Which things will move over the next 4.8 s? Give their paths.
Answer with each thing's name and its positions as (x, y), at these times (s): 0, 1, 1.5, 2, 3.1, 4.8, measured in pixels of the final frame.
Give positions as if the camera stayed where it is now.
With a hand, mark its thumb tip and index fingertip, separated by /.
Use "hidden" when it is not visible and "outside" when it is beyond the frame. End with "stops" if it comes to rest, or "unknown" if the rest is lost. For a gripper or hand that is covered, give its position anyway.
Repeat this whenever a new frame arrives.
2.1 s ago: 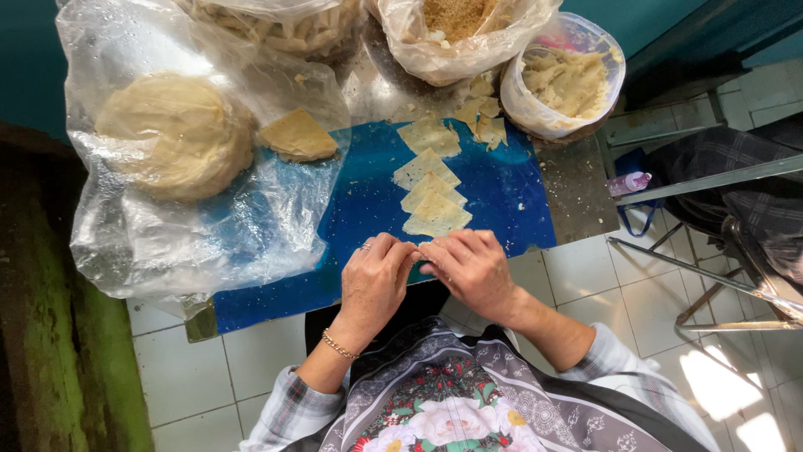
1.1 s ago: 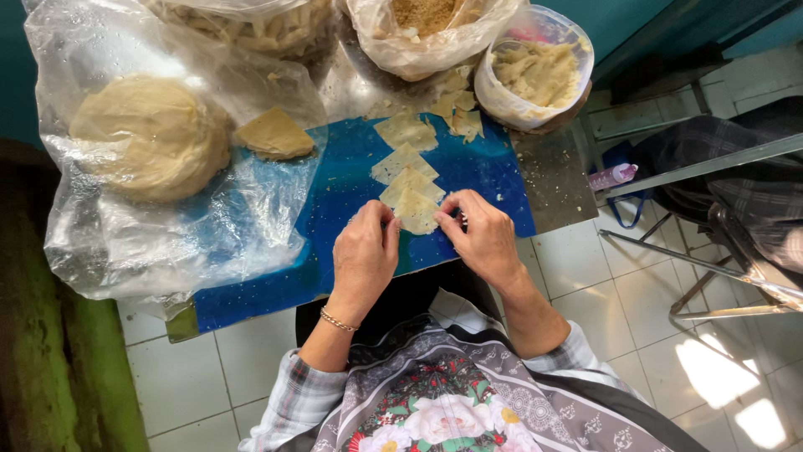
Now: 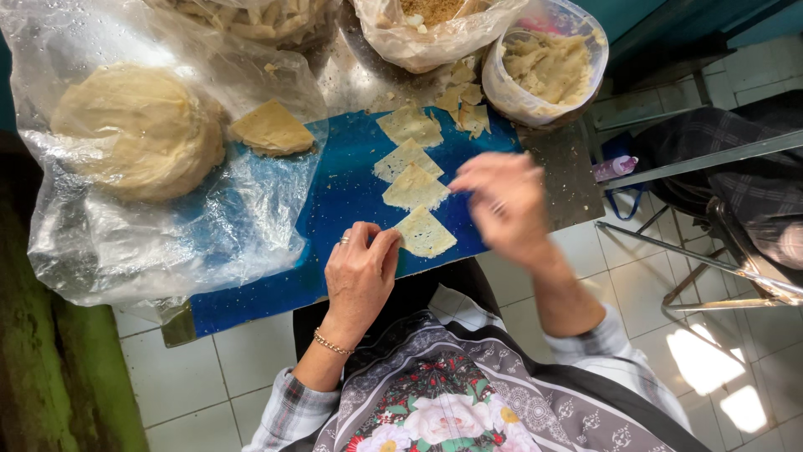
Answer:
small white plastic spoon: (415, 21) (415, 21) (415, 21) (415, 21) outside (473, 120)
left hand: (396, 243)/(393, 237) (397, 259)/(391, 255) (397, 263)/(394, 255) (391, 260)/(387, 259) (392, 262)/(388, 258) (382, 255)/(373, 243)
right hand: (482, 198)/(462, 189) (434, 248)/(401, 229) (457, 238)/(425, 222) (455, 0)/outside outside (507, 107)/(501, 108)

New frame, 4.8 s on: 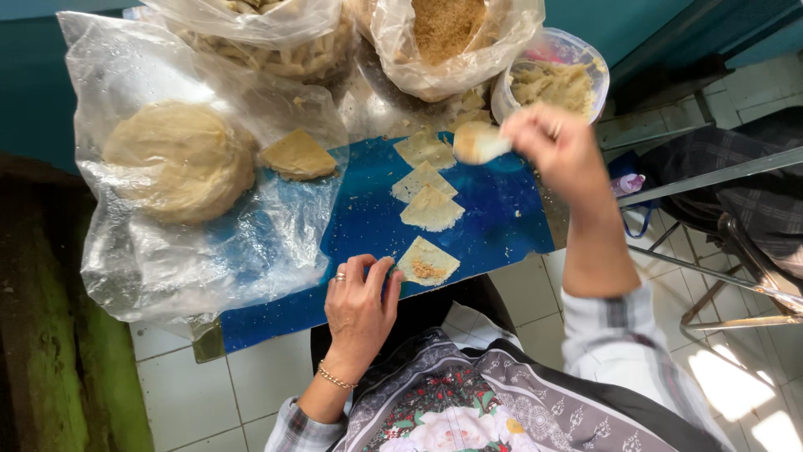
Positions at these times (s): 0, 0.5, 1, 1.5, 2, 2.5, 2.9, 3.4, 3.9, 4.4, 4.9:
fan-shaped pastry wrapper: (428, 262) (429, 263) (423, 262) (419, 255) (416, 249) (422, 257) (426, 256) (426, 254) (423, 251) (418, 235) hidden
small white plastic spoon: (483, 143) (426, 31) stops
left hand: (398, 274)/(390, 261) (403, 272)/(396, 272) (411, 274)/(402, 271) (411, 276)/(409, 268) (409, 256)/(401, 256) (418, 273)/(421, 266) (416, 262)/(413, 262) (419, 260)/(415, 258) (418, 260)/(417, 245) (417, 245)/(404, 227) (413, 254)/(408, 240)
right hand: (516, 131)/(509, 131) (456, 210)/(463, 210) (441, 266)/(448, 258) (428, 287)/(425, 266) (425, 258)/(423, 251) (427, 265)/(430, 261) (429, 271)/(430, 263) (431, 266)/(432, 257) (433, 259)/(431, 248) (437, 231)/(432, 222) outside

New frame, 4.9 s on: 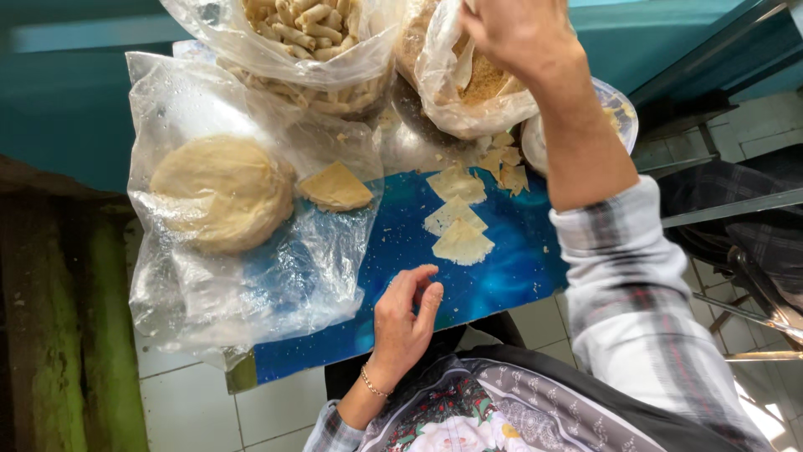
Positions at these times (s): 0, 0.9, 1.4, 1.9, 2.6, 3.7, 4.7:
fan-shaped pastry wrapper: (462, 244) (462, 244) (462, 244) (462, 244) (462, 244) (459, 240) (465, 271)
small white plastic spoon: (463, 65) (471, 67) (475, 68) (466, 236) (466, 237) (461, 88) (461, 88)
left hand: (439, 285)/(434, 270) (433, 243)/(427, 242) (433, 255)/(424, 239) (435, 257)/(442, 241) (430, 261)/(446, 243) (435, 246)/(424, 240) (439, 271)/(432, 261)
right hand: (474, 35)/(480, 36) (460, 77)/(456, 77) (495, 61)/(489, 61) (482, 226)/(480, 219) (491, 233)/(480, 223) (474, 236)/(483, 229) (473, 258)/(473, 252)

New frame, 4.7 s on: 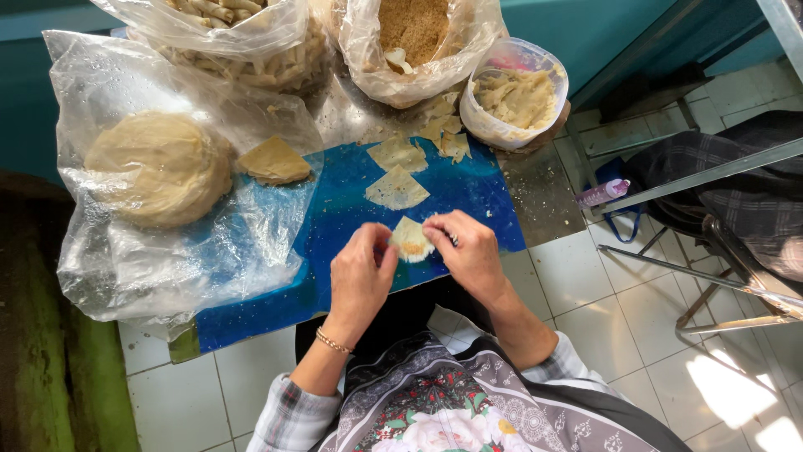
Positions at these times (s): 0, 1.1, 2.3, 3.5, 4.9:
left hand: (394, 244)/(386, 235) (403, 250)/(401, 248) (408, 261)/(414, 253) (412, 252)/(408, 250) (415, 250)/(411, 249)
right hand: (427, 230)/(427, 225) (413, 248)/(419, 241) (424, 244)/(426, 245) (447, 243)/(434, 231) (453, 248)/(433, 241)

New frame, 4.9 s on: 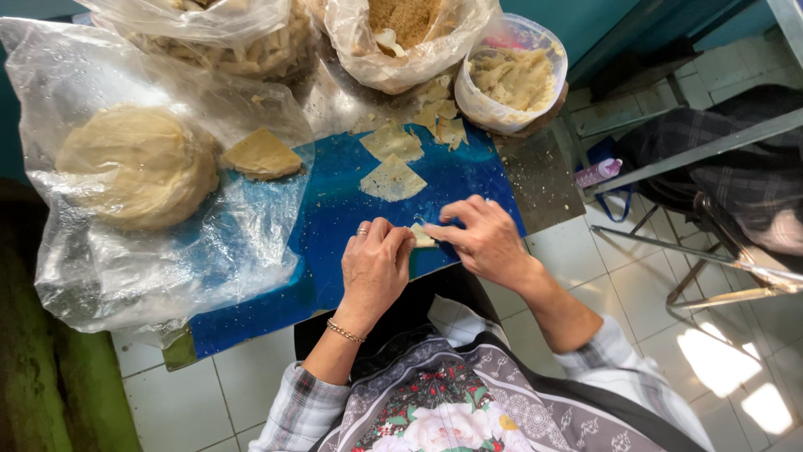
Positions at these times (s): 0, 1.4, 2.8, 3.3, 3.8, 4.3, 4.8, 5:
fan-shaped pastry wrapper: (393, 180) (393, 180) (404, 229) stops
small white plastic spoon: (389, 41) (386, 52) (392, 42) (392, 42) (392, 42) (392, 42) (397, 26) (401, 39)
left hand: (413, 241)/(408, 240) (377, 194)/(360, 174) (384, 244)/(388, 234) (385, 244)/(383, 238) (389, 245)/(385, 242) (386, 247)/(383, 239) (387, 245)/(383, 241) (385, 247)/(379, 245)
right hand: (451, 237)/(431, 231) (294, 25)/(289, 1) (511, 126)/(526, 109) (431, 221)/(407, 204) (436, 234)/(407, 223) (411, 23)/(415, 18) (432, 21)/(423, 33) (432, 21)/(426, 35)

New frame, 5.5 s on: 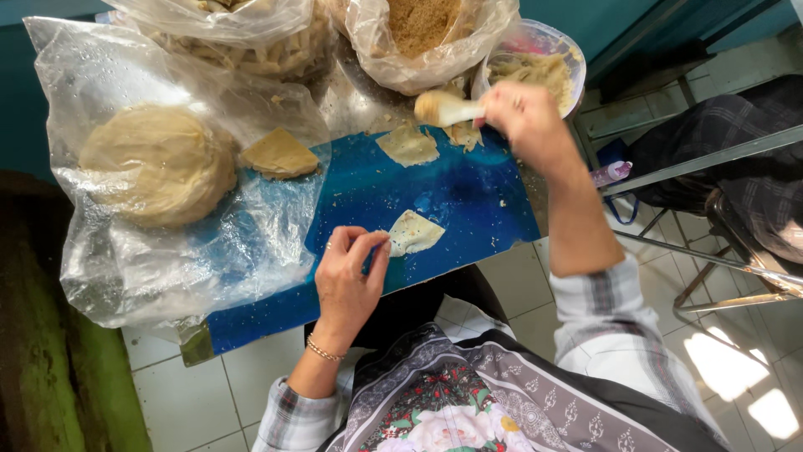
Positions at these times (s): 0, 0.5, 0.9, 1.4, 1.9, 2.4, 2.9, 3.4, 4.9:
small white plastic spoon: (448, 109) (423, 225) (429, 222) (428, 222) (426, 223) (428, 228) (446, 31) hidden hidden
left hand: (387, 246)/(383, 238) (399, 253)/(404, 235) (403, 257)/(411, 237) (405, 262)/(412, 248) (409, 259)/(410, 248) (409, 262)/(420, 240) (402, 263)/(408, 238) (376, 259)/(377, 239) (405, 261)/(403, 245)
right hand: (487, 108)/(479, 122) (453, 220)/(457, 216) (457, 215)/(457, 208) (462, 214)/(460, 209) (461, 216)/(460, 210) (463, 224)/(461, 216) (498, 47)/(494, 60) unknown

